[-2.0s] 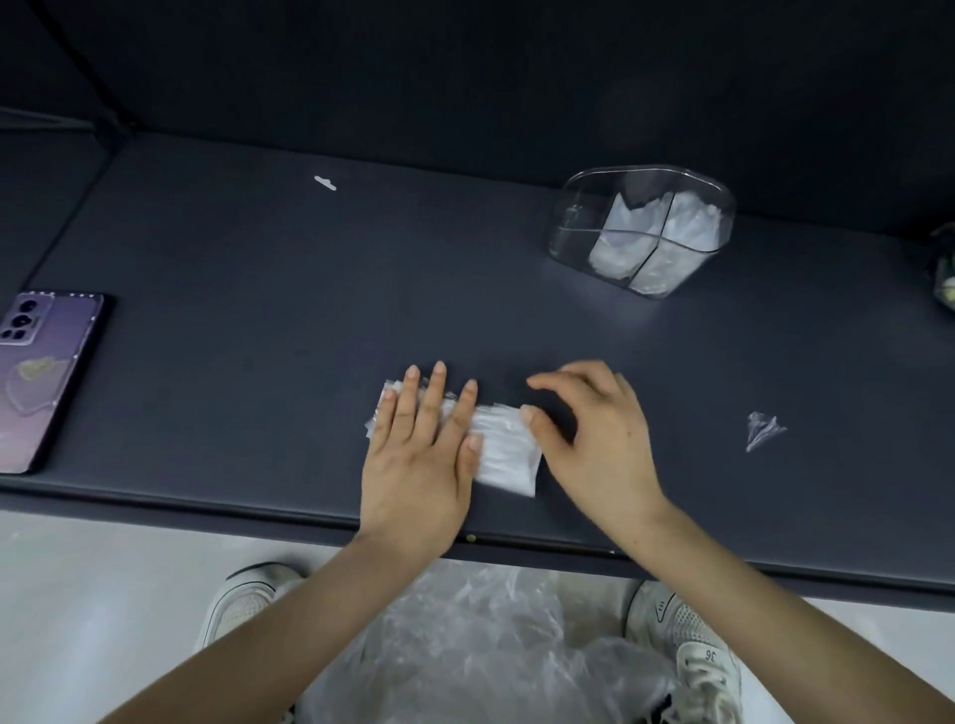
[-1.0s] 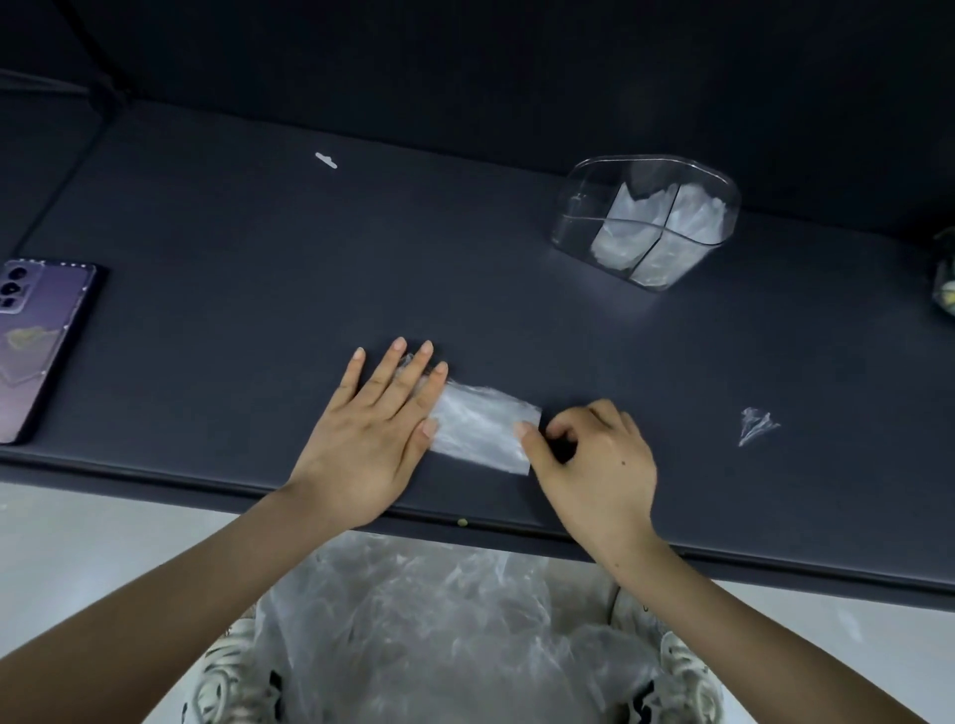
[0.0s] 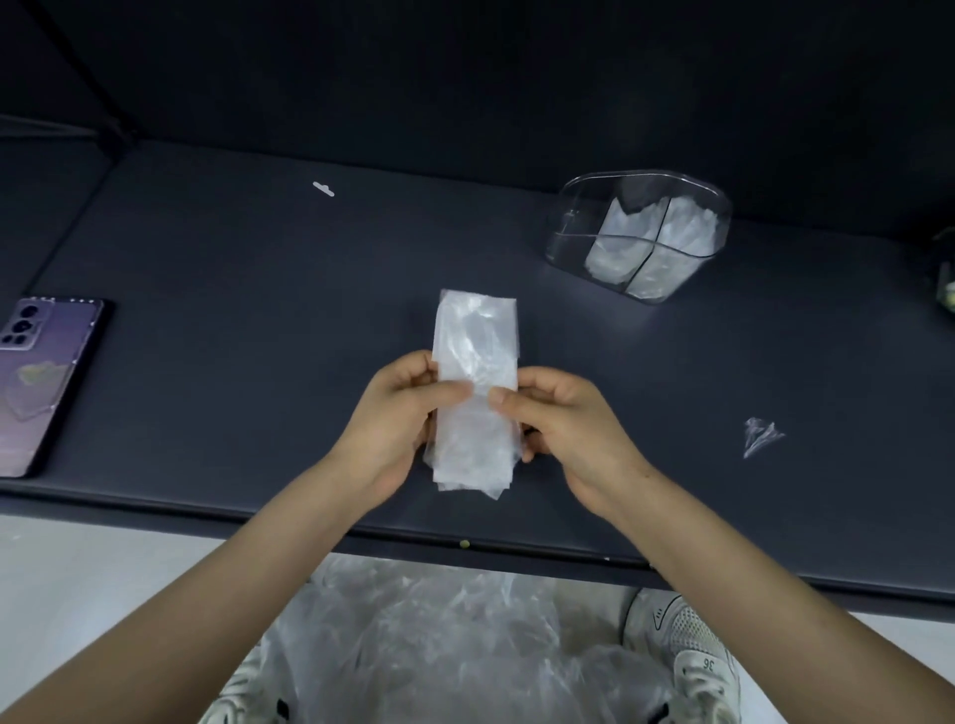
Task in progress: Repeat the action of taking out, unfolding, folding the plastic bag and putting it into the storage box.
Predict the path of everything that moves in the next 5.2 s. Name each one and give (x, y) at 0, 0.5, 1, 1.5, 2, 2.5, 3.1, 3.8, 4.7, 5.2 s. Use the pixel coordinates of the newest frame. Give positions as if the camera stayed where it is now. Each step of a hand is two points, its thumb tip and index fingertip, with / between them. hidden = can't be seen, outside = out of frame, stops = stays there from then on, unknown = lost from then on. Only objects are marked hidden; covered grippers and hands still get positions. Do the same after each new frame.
translucent white plastic bag: (476, 393) (490, 408) (551, 339) (710, 187) (695, 235) (698, 274) (684, 310) (661, 351) (664, 341) (672, 331)
clear divided storage box: (639, 236) (639, 236) (639, 236) (649, 230) (657, 241) (644, 271) (635, 301) (618, 328) (620, 326) (616, 320)
left hand: (467, 390)/(468, 373) (435, 309)/(482, 379) (537, 335)/(527, 313) (634, 246)/(583, 154) (639, 275)/(597, 172) (620, 311)/(592, 202) (610, 347)/(587, 229) (588, 381)/(569, 259) (594, 379)/(565, 260) (592, 368)/(561, 252)
right hand: (488, 392)/(482, 388) (521, 376)/(505, 367) (560, 343)/(551, 342) (712, 203)/(727, 201) (712, 251)/(696, 208) (681, 260)/(680, 255) (658, 316)/(656, 297) (624, 367)/(634, 339) (633, 346)/(629, 315) (663, 324)/(654, 288)

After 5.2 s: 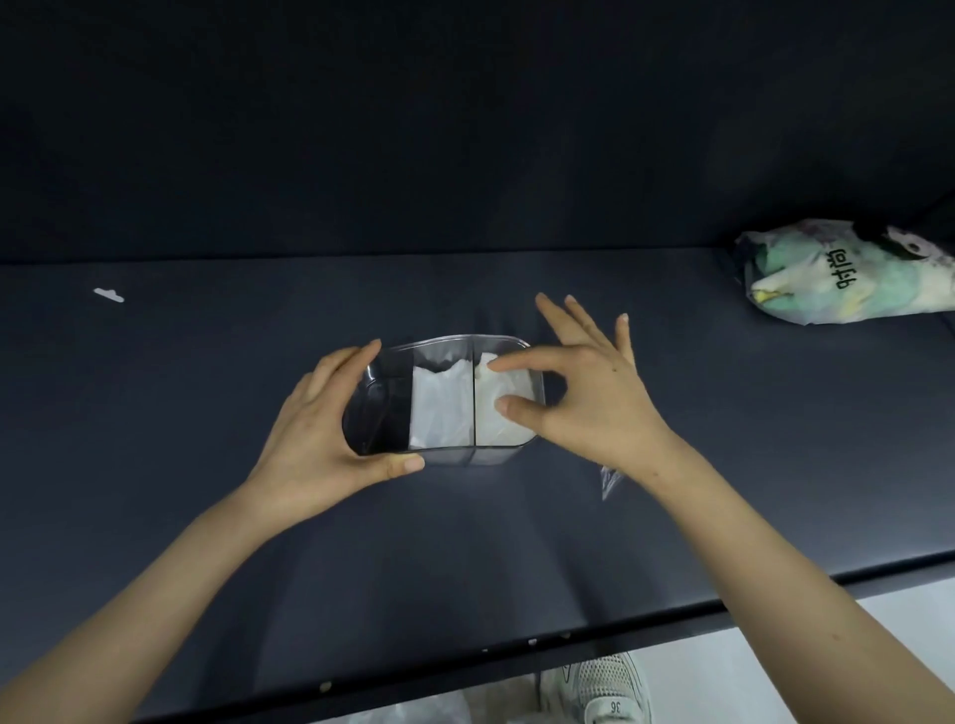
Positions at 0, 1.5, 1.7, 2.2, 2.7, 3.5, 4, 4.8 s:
translucent white plastic bag: (504, 397) (487, 293) stops
translucent white plastic bag: hidden hidden hidden outside (308, 530) (256, 524) (229, 607) (233, 552)
clear divided storage box: (445, 400) (447, 305) stops
left hand: (422, 462)/(380, 335) (287, 545)/(282, 481) (288, 547)/(281, 482) (168, 588)/(281, 557) (271, 528)/(246, 420) (219, 496)/(237, 453) (182, 435)/(193, 455) (35, 413)/(44, 437)
right hand: (490, 396)/(477, 359) outside/(407, 687) outside (306, 600)/(332, 588) (311, 399)/(339, 422) (321, 447)/(377, 457) (275, 565)/(284, 525) (340, 460)/(354, 469)

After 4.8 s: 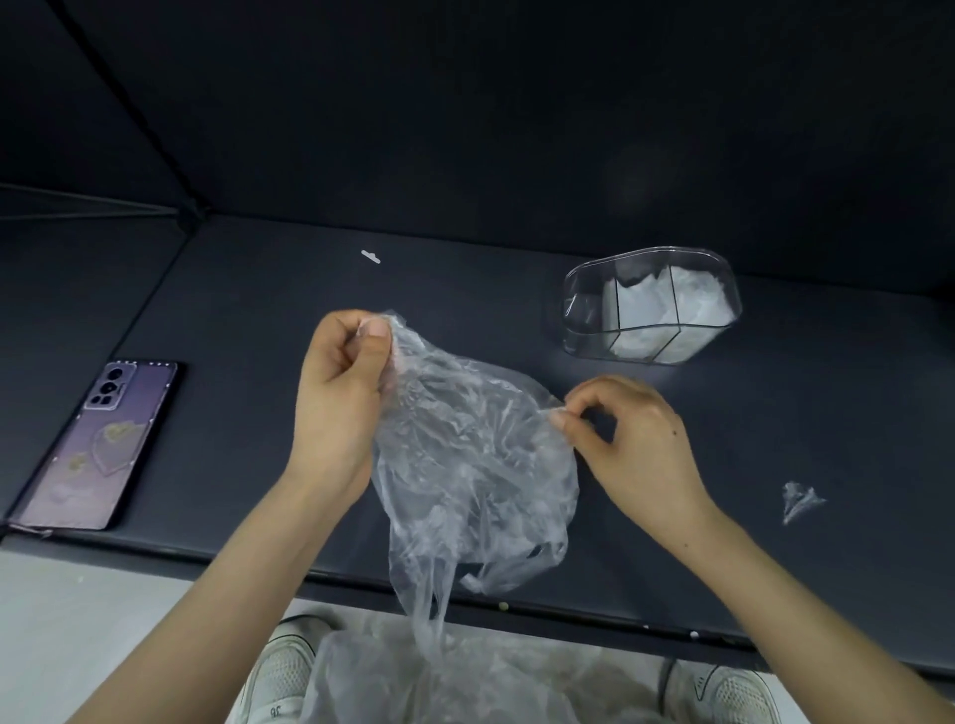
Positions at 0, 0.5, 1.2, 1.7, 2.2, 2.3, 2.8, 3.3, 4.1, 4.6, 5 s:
translucent white plastic bag: (475, 463) (459, 473) (444, 456) (422, 461) (451, 464) (459, 451) (495, 445) (495, 414) (487, 438) (476, 438) (466, 482)
left hand: (375, 320)/(385, 337) (547, 367)/(528, 341) (366, 313)/(367, 324) (325, 310)/(322, 319) (362, 321)/(366, 335) (372, 314)/(371, 328) (385, 464)/(388, 498) (363, 434)/(374, 464) (432, 487)/(415, 432) (446, 419)/(417, 379) (443, 417)/(425, 373)
right hand: (555, 415)/(567, 425) (549, 353)/(518, 365) (580, 473)/(603, 481) (661, 438)/(655, 453) (628, 377)/(648, 375) (629, 351)/(654, 347) (580, 544)/(604, 543) (646, 526)/(643, 480) (513, 507)/(520, 452) (484, 426)/(503, 373) (464, 434)/(486, 389)

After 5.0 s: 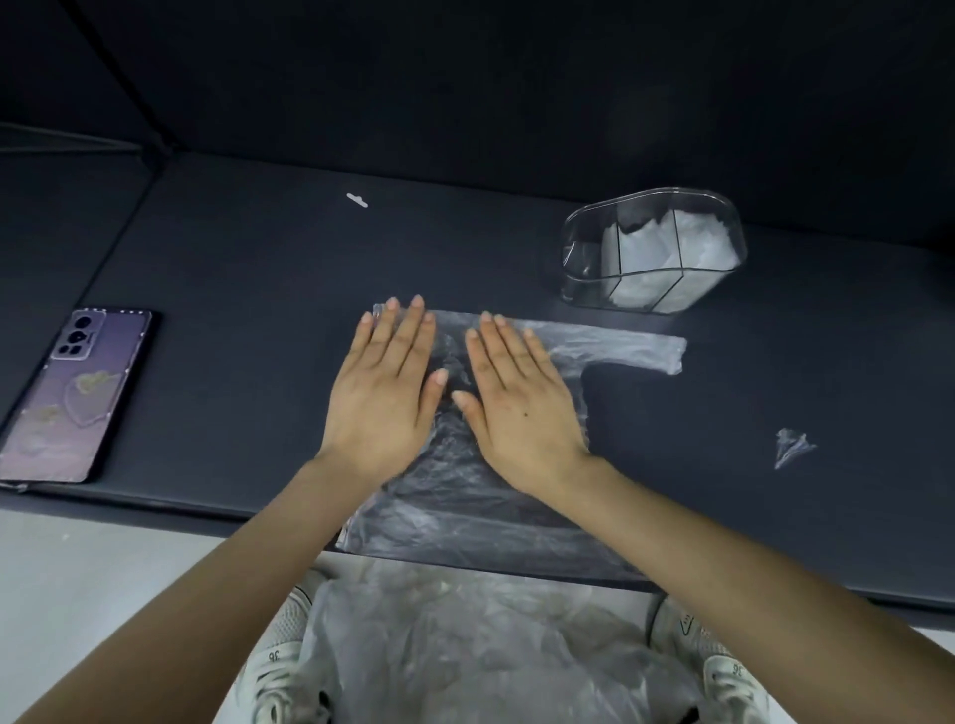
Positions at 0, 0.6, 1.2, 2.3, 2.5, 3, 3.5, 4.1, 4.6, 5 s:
translucent white plastic bag: (463, 433) (479, 432) (489, 429) (513, 394) (515, 390) (516, 389) (534, 396) (533, 392) (535, 412) (525, 398)
left hand: (438, 366)/(418, 322) (445, 430)/(434, 376) (448, 458)/(437, 399) (412, 366)/(393, 351) (413, 350)/(401, 331) (487, 389)/(465, 322) (487, 389)/(466, 319) (488, 392)/(465, 320) (454, 448)/(444, 421) (423, 356)/(397, 384)
right hand: (461, 384)/(482, 339) (496, 441)/(512, 391) (488, 586)/(483, 532) (526, 335)/(519, 344) (530, 331)/(524, 343) (534, 351)/(544, 315) (650, 388)/(680, 356) (541, 476)/(548, 426) (578, 424)/(571, 433) (577, 373)/(570, 384)

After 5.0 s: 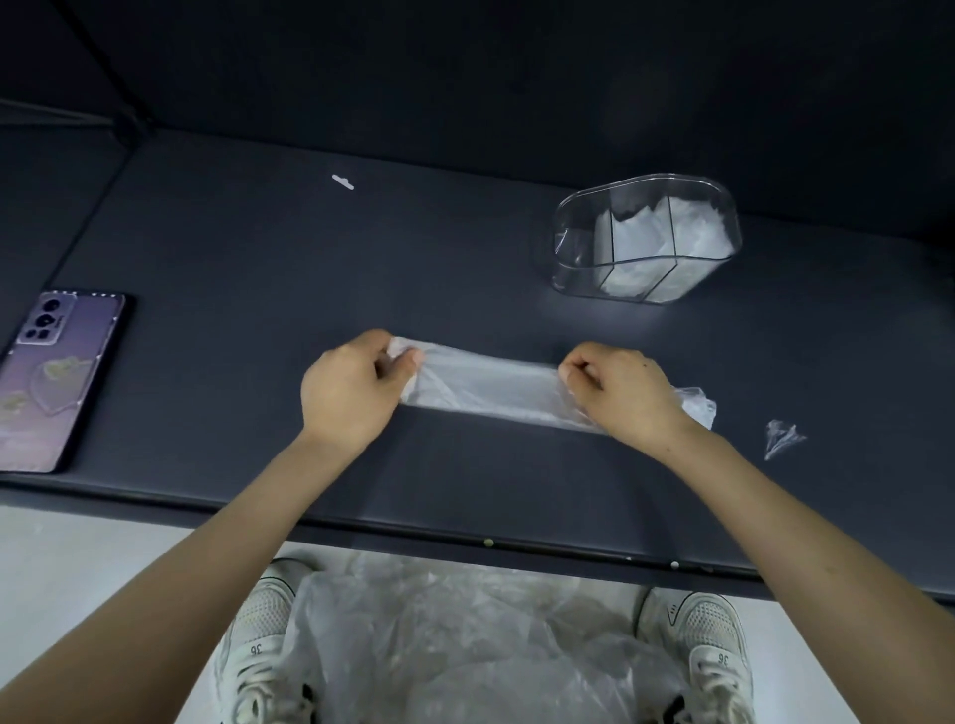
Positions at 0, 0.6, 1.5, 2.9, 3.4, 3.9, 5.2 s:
translucent white plastic bag: (515, 388) (528, 391) (533, 399) (509, 391) (495, 416) (490, 412) (503, 422)
left hand: (410, 343)/(383, 372) (483, 394)/(468, 348) (492, 400)/(489, 339) (504, 395)/(505, 379) (474, 333)/(467, 307) (453, 364)/(449, 347) (477, 404)/(469, 362)
right hand: (568, 362)/(561, 373) (562, 359)/(557, 368) (591, 379)/(616, 357) (527, 398)/(524, 400) (493, 407)/(540, 423) (514, 416)/(515, 377) (555, 428)/(575, 455)

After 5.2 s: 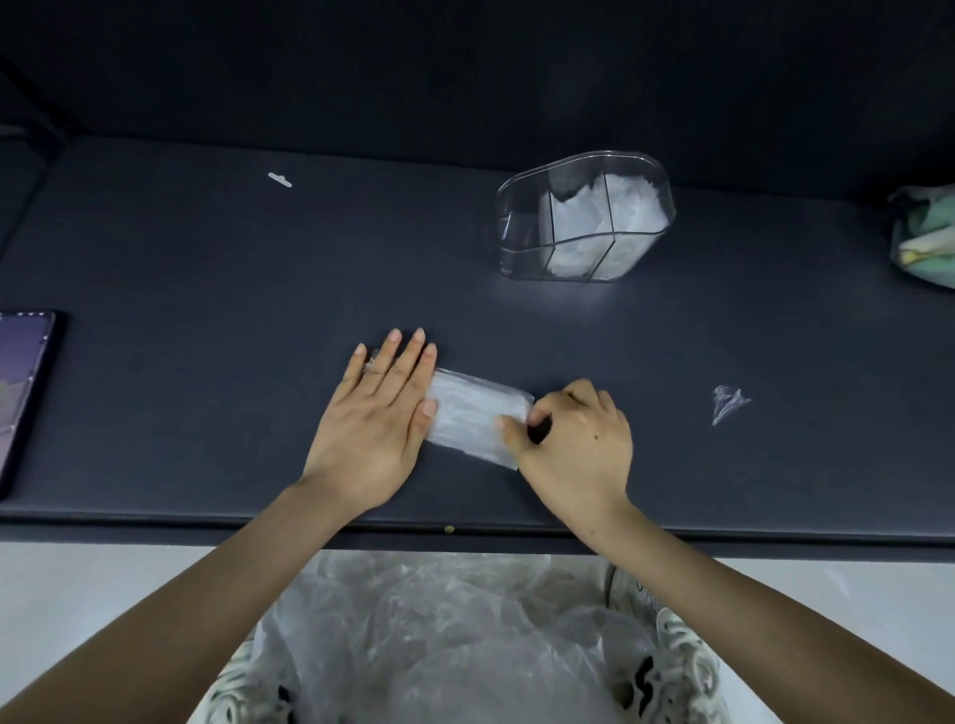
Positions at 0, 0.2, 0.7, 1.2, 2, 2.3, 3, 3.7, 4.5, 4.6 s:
translucent white plastic bag: (458, 411) (456, 404) (458, 382) (469, 374) (544, 305) (666, 204) (606, 225) (589, 312) stops
clear divided storage box: (583, 216) (583, 216) (583, 216) (583, 216) (583, 216) (578, 210) (581, 235) (541, 303) stops
left hand: (430, 395)/(422, 354) (427, 379)/(399, 319) (469, 384)/(463, 362) (406, 308)/(462, 359) (525, 316)/(516, 305) (548, 257)/(516, 198) (566, 277)/(536, 155) (522, 371)/(526, 228) (530, 366)/(527, 225) (529, 366)/(526, 226)
right hand: (509, 411)/(530, 436) (512, 400)/(521, 413) (495, 341)/(506, 310) (491, 355)/(483, 340) (558, 298)/(547, 295) (682, 201)/(682, 194) (619, 228)/(600, 205) (580, 330)/(566, 292) (561, 331)/(554, 287) (563, 332)/(555, 281)

